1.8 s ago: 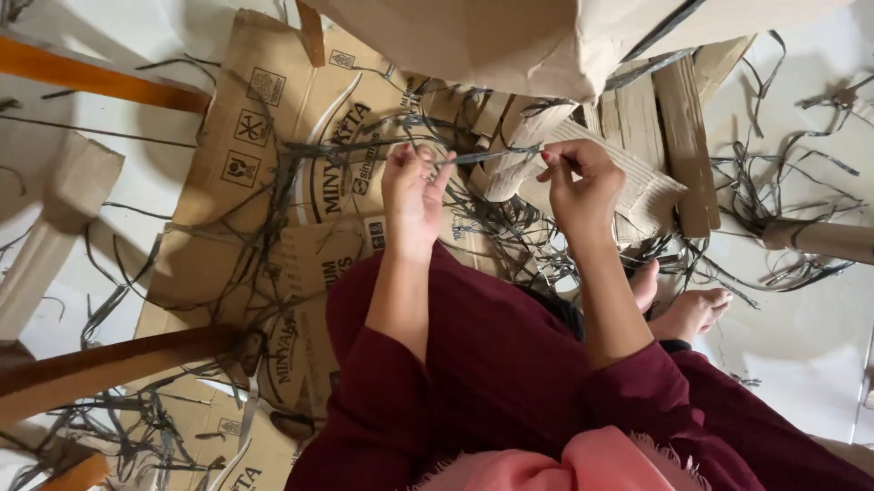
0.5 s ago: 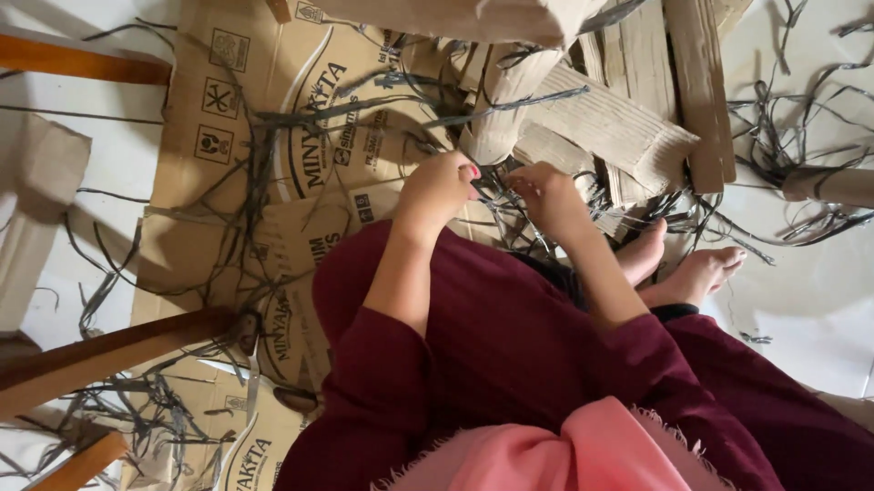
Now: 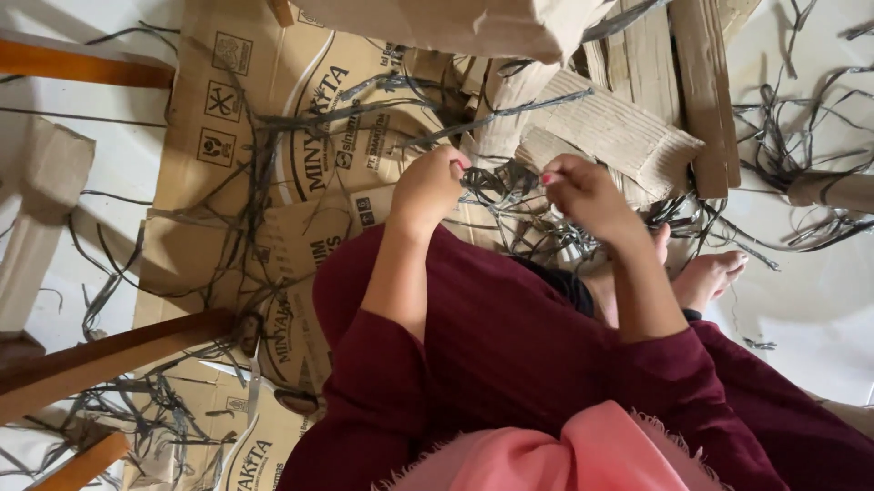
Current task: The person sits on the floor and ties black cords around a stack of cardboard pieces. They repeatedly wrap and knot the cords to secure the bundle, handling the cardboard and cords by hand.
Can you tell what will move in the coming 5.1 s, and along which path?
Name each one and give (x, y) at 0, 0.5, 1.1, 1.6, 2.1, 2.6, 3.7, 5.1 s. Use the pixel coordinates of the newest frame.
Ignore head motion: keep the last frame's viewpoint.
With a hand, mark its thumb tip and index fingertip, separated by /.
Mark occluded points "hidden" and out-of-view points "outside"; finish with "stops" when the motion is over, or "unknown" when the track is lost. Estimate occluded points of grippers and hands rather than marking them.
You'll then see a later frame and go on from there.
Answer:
black tying cord: (503, 172) (534, 182) (583, 174) (606, 81) (520, 110) (491, 146) (510, 178) (493, 168)
left hand: (456, 168)/(466, 167) (518, 188)/(527, 182) (491, 166)/(492, 145) (456, 144)/(470, 137) (462, 103)/(458, 62) (441, 146)/(441, 148) (504, 173)/(503, 176) (496, 183)/(485, 163)
right hand: (548, 181)/(541, 188) (541, 184)/(542, 183) (610, 173)/(608, 171) (645, 107)/(652, 108) (545, 88)/(555, 87) (528, 126)/(530, 131) (511, 189)/(506, 184) (493, 174)/(501, 171)

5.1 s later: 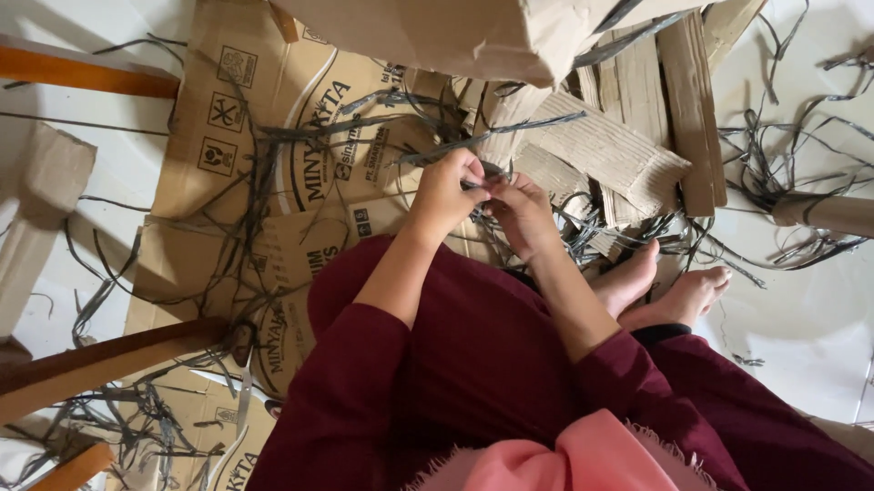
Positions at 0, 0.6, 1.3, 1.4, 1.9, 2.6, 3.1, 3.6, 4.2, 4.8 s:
black tying cord: (489, 183) (491, 180) (488, 179) (489, 178) (493, 175) (509, 182) (492, 177) (511, 177) (502, 172) (500, 169)
left hand: (491, 198)/(481, 178) (460, 172)/(476, 167) (451, 155)/(460, 142) (451, 153)/(462, 143) (483, 161)/(480, 163) (500, 175)/(499, 175) (487, 174)/(482, 182) (502, 168)/(499, 159) (492, 179)/(492, 177) (494, 166)/(493, 161)
right hand: (489, 189)/(497, 186) (511, 187)/(503, 192) (519, 193)/(516, 192) (518, 178)/(512, 177) (505, 176)/(502, 175) (504, 202)/(503, 206) (504, 172)/(492, 189) (541, 185)/(524, 202) (508, 177)/(503, 186) (503, 167)/(508, 165)

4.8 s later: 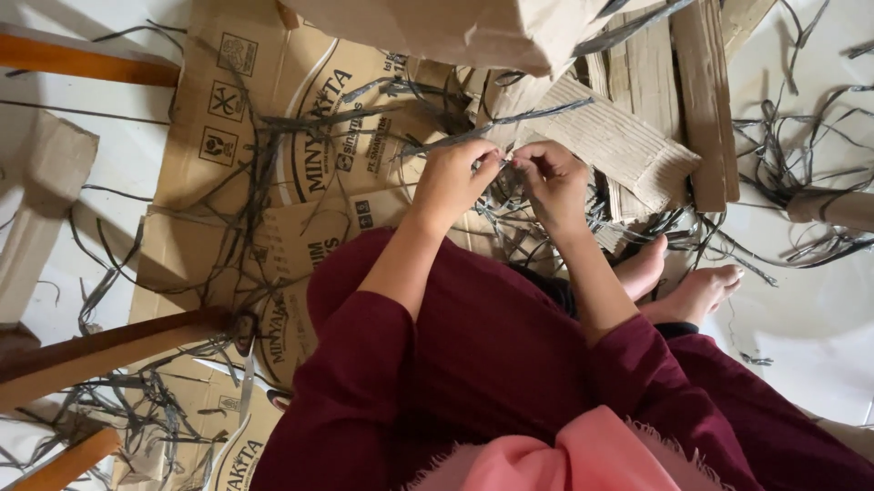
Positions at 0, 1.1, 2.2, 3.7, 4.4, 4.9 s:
black tying cord: (508, 160) (505, 163) (504, 160) (495, 167) (477, 160) (478, 161)
left hand: (502, 156)/(501, 151) (492, 166)/(500, 160) (484, 163)/(497, 156) (484, 149)/(474, 153) (468, 132)/(459, 141) (470, 148)/(463, 149)
right hand: (511, 157)/(516, 156) (499, 172)/(508, 154) (500, 158)/(502, 154) (499, 173)/(499, 176) (509, 194)/(491, 194) (509, 201)/(487, 192)

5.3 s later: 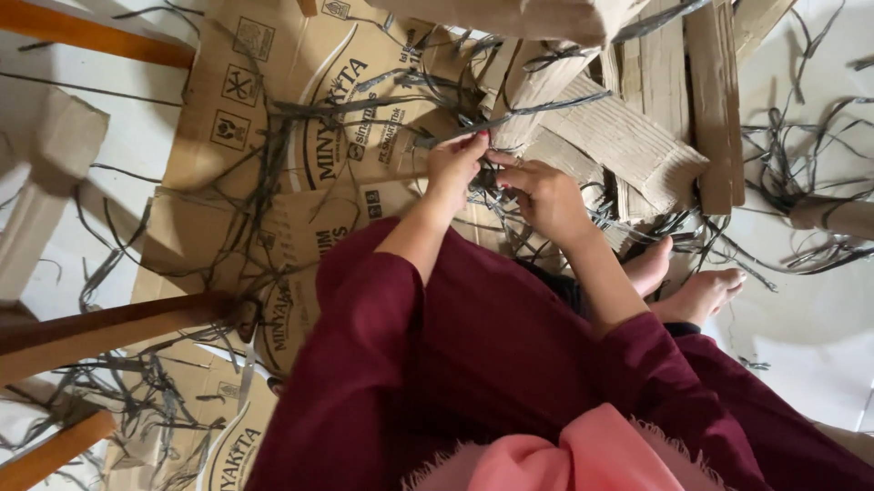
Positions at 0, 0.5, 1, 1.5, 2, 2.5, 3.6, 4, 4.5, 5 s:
black tying cord: (488, 154) (490, 150) (495, 151) (492, 161) (504, 163) (491, 154) (490, 143) (499, 140) (491, 146) (491, 146)
left hand: (486, 134)/(482, 135) (496, 138)/(488, 128) (498, 142)/(491, 138) (496, 155)/(493, 145) (493, 155)/(494, 147) (483, 156)/(488, 153) (487, 145)/(472, 155) (488, 150)/(480, 153) (491, 149)/(482, 130) (484, 152)/(480, 116)
right hand: (515, 190)/(490, 183) (518, 184)/(496, 178) (524, 173)/(502, 170) (501, 187)/(489, 189) (518, 179)/(511, 180) (489, 170)/(488, 165) (487, 153)/(491, 149) (501, 157)/(496, 154) (500, 162)/(489, 153) (495, 162)/(489, 155)

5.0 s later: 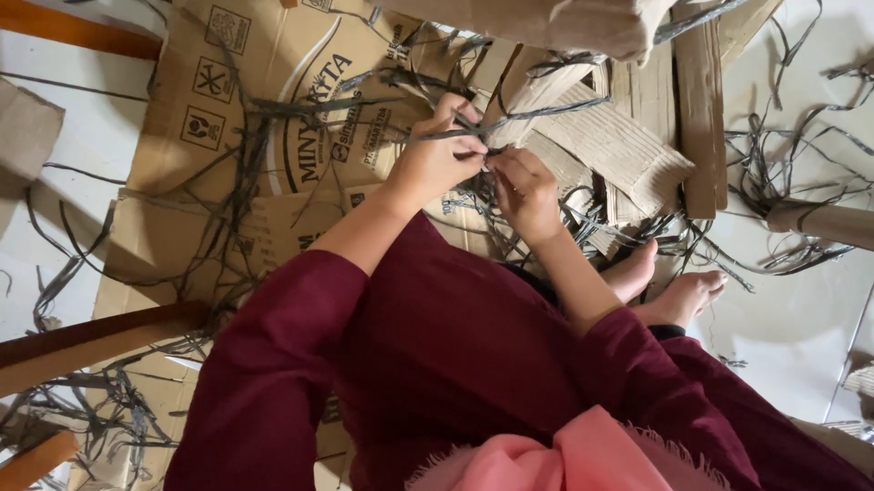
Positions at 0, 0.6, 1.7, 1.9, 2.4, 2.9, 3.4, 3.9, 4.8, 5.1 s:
left hand: (482, 157)/(478, 121) (476, 157)/(471, 120) (481, 182)/(478, 165) (475, 193)/(492, 169) (549, 192)/(548, 194) (531, 182)/(537, 194) (544, 199)/(534, 221) (542, 190)/(516, 154) (528, 103)/(494, 67) (498, 106)/(465, 53)
right hand: (492, 167)/(486, 160) (486, 164)/(490, 160) (551, 183)/(557, 173) (511, 205)/(503, 177) (516, 222)/(514, 220) (648, 177)/(656, 193) (577, 272)/(589, 279) (583, 184)/(588, 180) (491, 138)/(500, 112) (476, 151)/(485, 126)

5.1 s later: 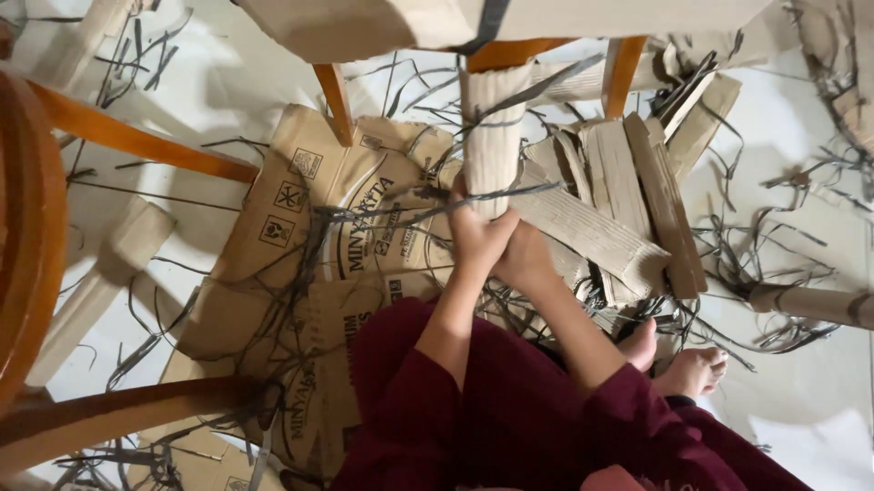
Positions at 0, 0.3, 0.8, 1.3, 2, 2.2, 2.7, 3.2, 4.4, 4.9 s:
cardboard-wrapped wooden chair: (505, 30) (505, 30) (505, 30) (505, 30) (505, 30) (507, 137) (452, 114) (408, 122) (504, 146) (486, 178)
left hand: (509, 212)/(483, 178) (482, 236)/(451, 208) (454, 250)/(422, 226) (453, 255)/(405, 236) (436, 258)/(391, 243) (444, 261)/(394, 245) (442, 238)/(384, 239) (433, 227)/(373, 242) (335, 275)/(289, 278) (337, 275)/(285, 277)
right hand: (491, 246)/(497, 227) (465, 269)/(473, 252) (452, 294)/(459, 278) (449, 316)/(456, 302) (457, 316)/(459, 305) (479, 308)/(477, 301) (574, 225)/(574, 221) (570, 186)/(587, 182) (543, 293)/(571, 279) (533, 310)/(554, 294)

